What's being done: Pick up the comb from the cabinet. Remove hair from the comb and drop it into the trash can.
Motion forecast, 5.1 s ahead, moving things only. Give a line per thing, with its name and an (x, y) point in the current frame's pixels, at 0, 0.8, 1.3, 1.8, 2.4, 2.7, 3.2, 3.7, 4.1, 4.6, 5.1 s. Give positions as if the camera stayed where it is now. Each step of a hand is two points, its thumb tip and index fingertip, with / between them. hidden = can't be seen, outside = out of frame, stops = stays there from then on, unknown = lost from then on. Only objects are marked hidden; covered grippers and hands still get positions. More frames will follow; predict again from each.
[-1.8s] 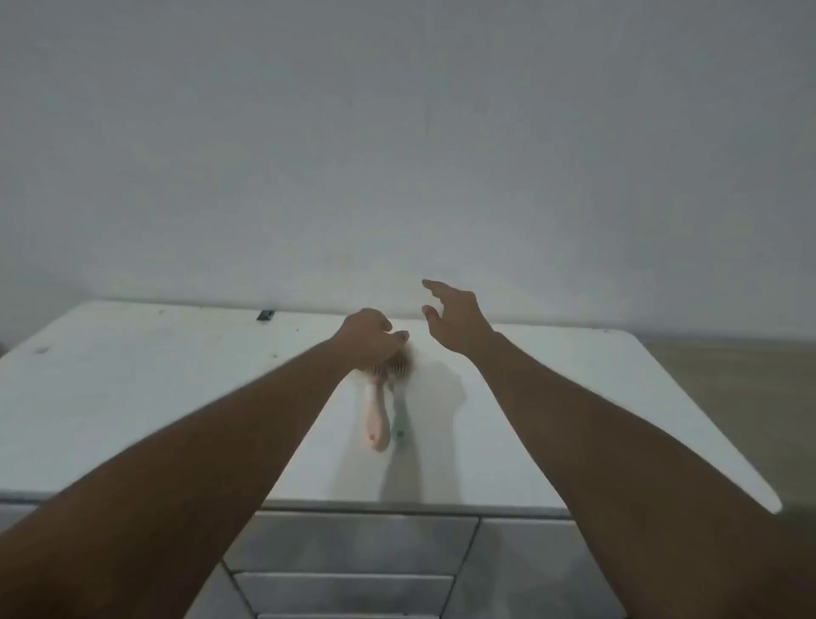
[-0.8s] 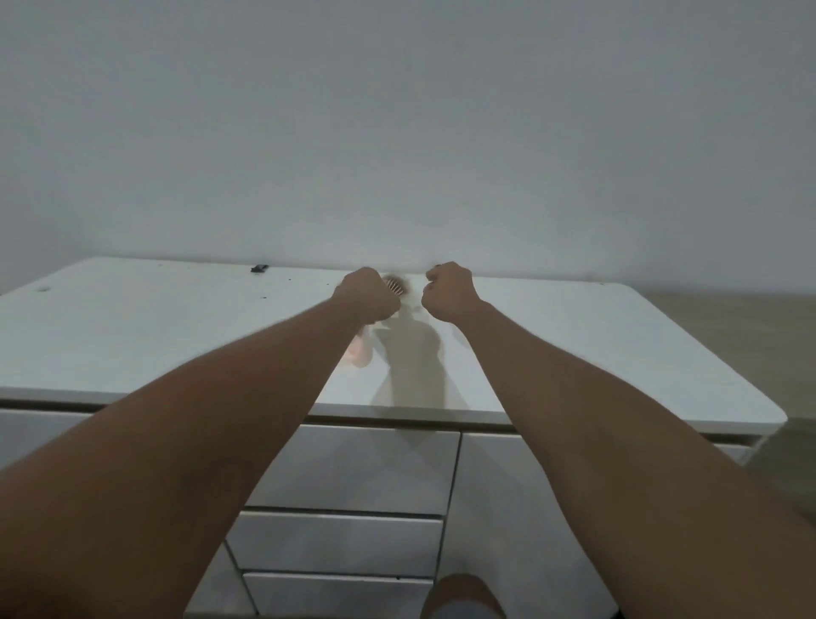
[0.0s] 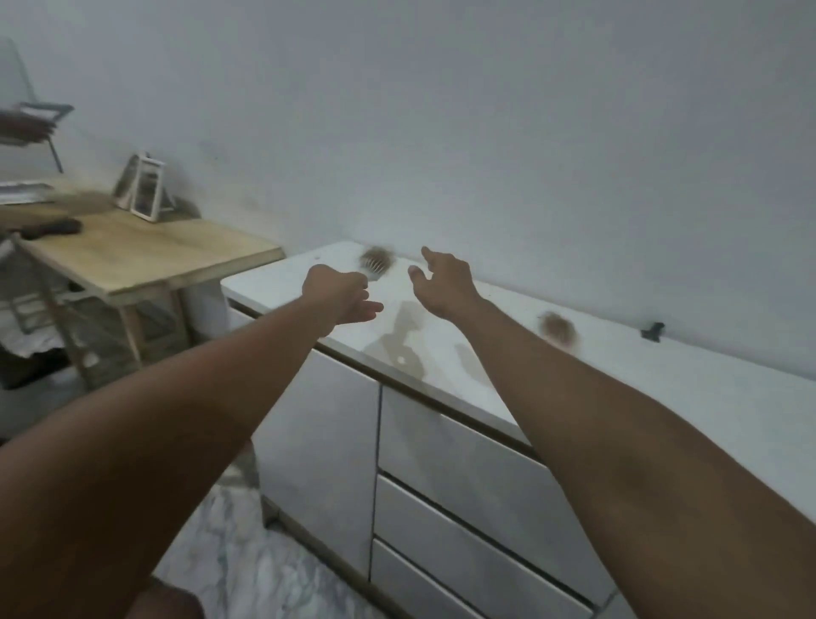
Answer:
mint green hairbrush: (363, 276) (98, 451) (78, 479) outside outside outside outside outside outside outside outside
left hand: (363, 289)/(363, 292) (94, 456)/(102, 464) (74, 489)/(83, 496) outside outside outside outside outside outside outside outside
right hand: (413, 267)/(427, 251) (149, 443)/(157, 410) (144, 472)/(154, 443) (66, 601)/(72, 565) outside outside outside outside outside outside outside

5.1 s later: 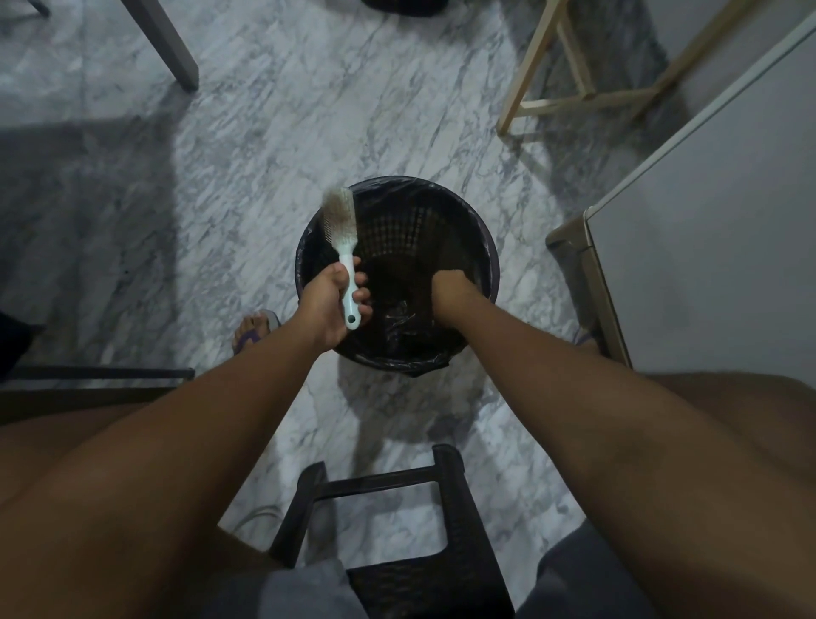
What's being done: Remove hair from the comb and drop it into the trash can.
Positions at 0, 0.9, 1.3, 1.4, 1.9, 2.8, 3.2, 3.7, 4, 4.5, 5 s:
mint green hairbrush: (345, 255) (373, 256) (349, 262) (359, 262) (364, 269) (377, 273) (372, 268) (363, 267) (383, 271) (376, 277) (373, 270)
left hand: (348, 279)/(361, 265) (370, 284)/(384, 268) (353, 291)/(363, 273) (360, 291)/(372, 275) (364, 286)/(377, 279) (371, 292)/(387, 285) (373, 292)/(386, 281) (361, 289)/(374, 277) (378, 290)/(392, 280) (374, 297)/(386, 286) (372, 290)/(383, 276)
right hand: (441, 304)/(439, 296) (471, 250)/(463, 247) (424, 292)/(441, 279) (406, 276)/(426, 243) (400, 229)/(398, 235) (392, 222)/(419, 199) (420, 200)/(415, 197) (434, 293)/(449, 265) (381, 235)/(398, 203) (415, 186)/(412, 185) (442, 265)/(440, 257)

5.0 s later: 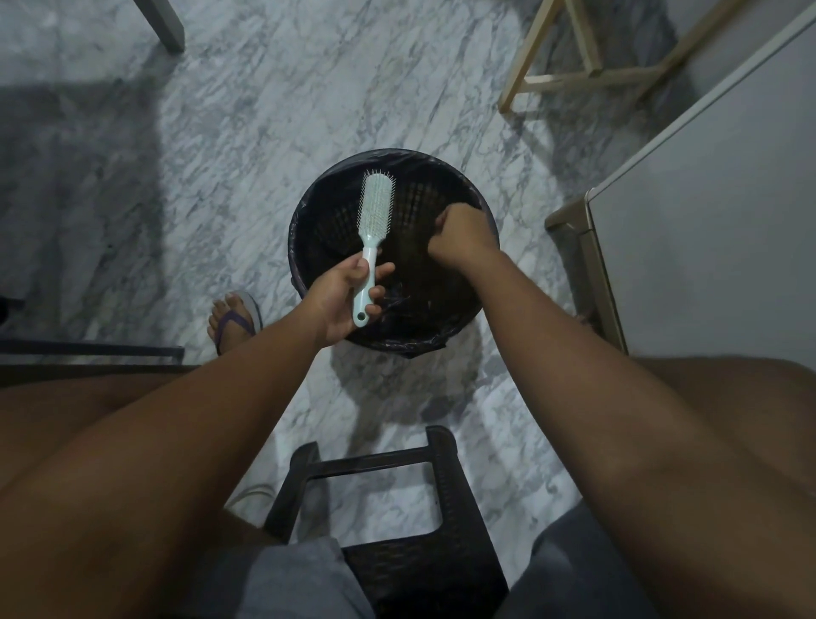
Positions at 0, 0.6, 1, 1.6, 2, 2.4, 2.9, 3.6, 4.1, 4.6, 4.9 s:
mint green hairbrush: (370, 246) (371, 254) (363, 249) (381, 245) (373, 256) (375, 250) (371, 246) (388, 267) (379, 256) (389, 261) (383, 256)
left hand: (369, 268)/(380, 254) (366, 274)/(378, 261) (361, 268)/(373, 257) (378, 268)/(389, 249) (368, 280)/(380, 261) (371, 276)/(385, 258) (368, 270)/(381, 253) (380, 292)/(396, 274) (375, 281)/(387, 264) (387, 282)/(400, 262) (382, 279)/(393, 263)
right hand: (441, 243)/(439, 234) (404, 202)/(411, 216) (445, 213)/(445, 215) (394, 230)/(393, 227) (410, 182)/(405, 189) (427, 238)/(425, 206) (429, 261)/(433, 267) (416, 204)/(419, 203) (441, 222)/(436, 217) (402, 220)/(415, 225) (424, 179)/(420, 192)

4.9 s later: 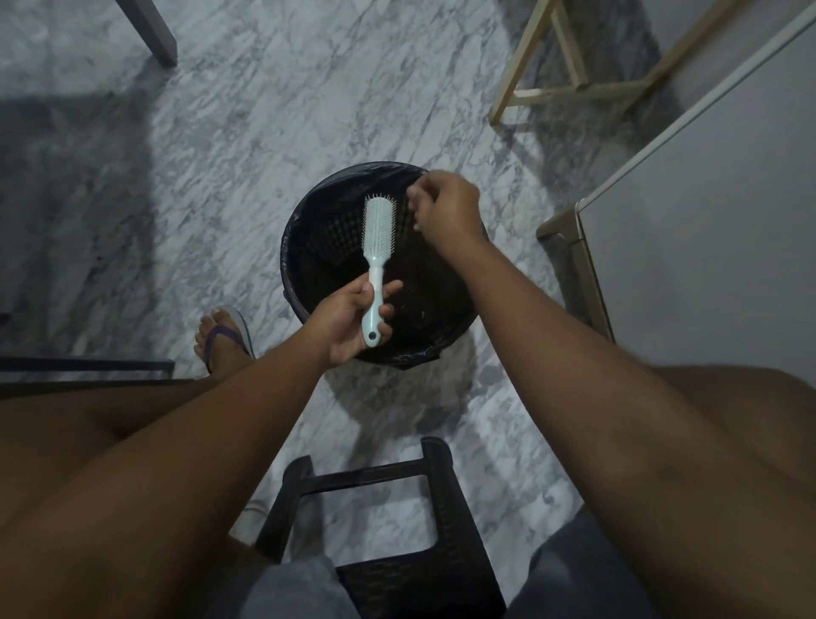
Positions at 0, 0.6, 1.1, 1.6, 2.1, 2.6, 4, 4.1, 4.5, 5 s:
right hand: (416, 192)/(413, 205) (381, 243)/(388, 234) (395, 229)/(398, 236) (448, 245)/(446, 243) (404, 196)/(408, 202) (399, 226)/(396, 187) (387, 227)/(397, 226) (378, 241)/(387, 235) (408, 226)/(403, 234) (383, 233)/(387, 235)

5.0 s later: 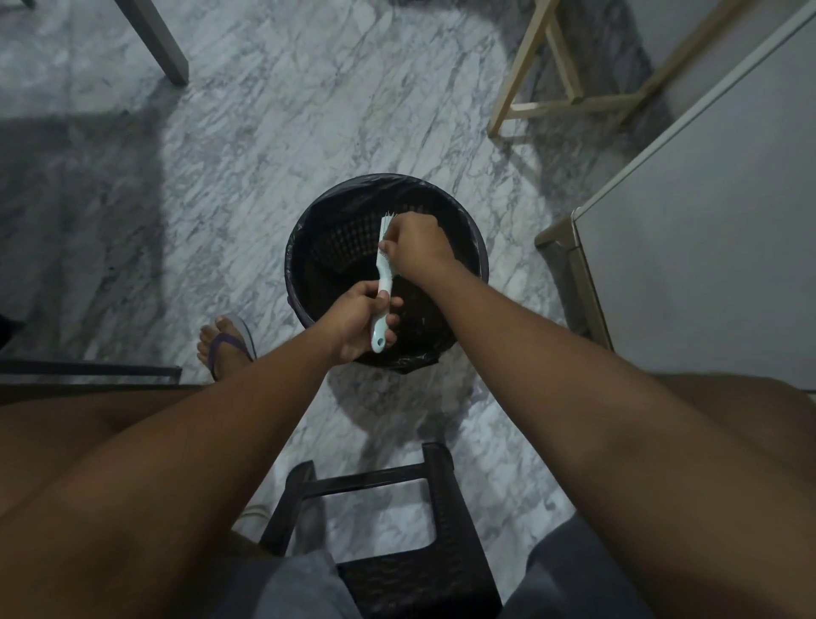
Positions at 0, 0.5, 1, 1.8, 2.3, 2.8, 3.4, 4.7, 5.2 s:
mint green hairbrush: (385, 278) (382, 269) (381, 271) (387, 257) (382, 266) (372, 264) (369, 268) (378, 272) (382, 268)
left hand: (386, 297)/(391, 288) (384, 287)/(389, 280) (382, 293)/(391, 282) (387, 278)/(399, 266) (383, 287)/(393, 275) (375, 284)/(383, 272) (370, 287)/(379, 274) (378, 294)/(389, 273) (383, 288)/(394, 267)
right hand: (383, 241)/(387, 243) (380, 235)/(395, 212) (420, 203)/(410, 206) (421, 187)/(417, 198) (396, 203)/(406, 209) (412, 170)/(411, 187) (382, 244)/(387, 238) (387, 243)/(397, 239) (395, 222)/(404, 236)

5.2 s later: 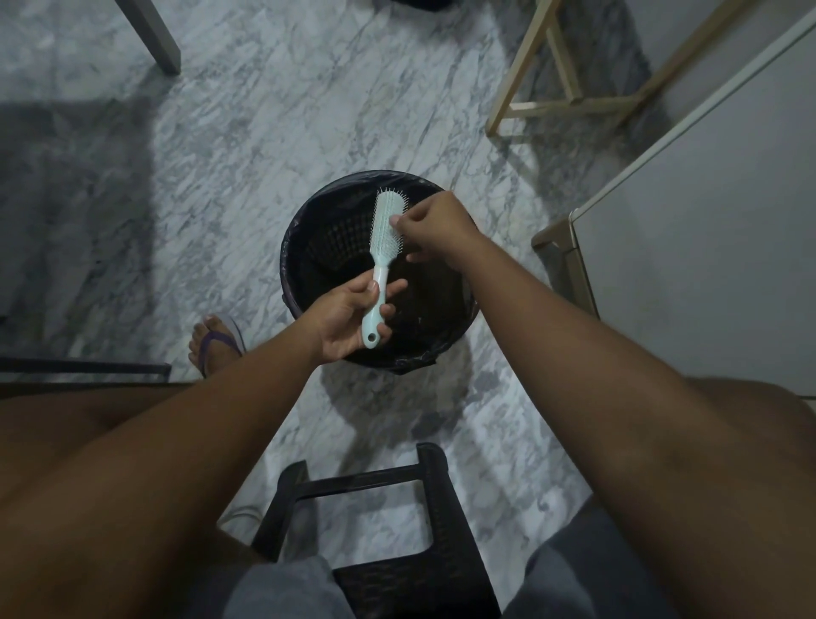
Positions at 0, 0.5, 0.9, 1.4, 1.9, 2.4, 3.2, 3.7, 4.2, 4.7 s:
left hand: (382, 288)/(393, 267) (371, 287)/(380, 269) (378, 291)/(388, 271) (377, 296)/(388, 275) (373, 281)/(384, 262) (373, 282)/(385, 261) (374, 281)/(386, 262) (367, 283)/(380, 267) stops
right hand: (395, 220)/(404, 235) (415, 179)/(410, 191) (375, 208)/(394, 203) (389, 199)/(391, 204) (390, 220)/(391, 239) (393, 212)/(404, 236) (380, 240)/(395, 239) (423, 213)/(420, 221) (398, 203)/(401, 207) (384, 220)/(391, 243)

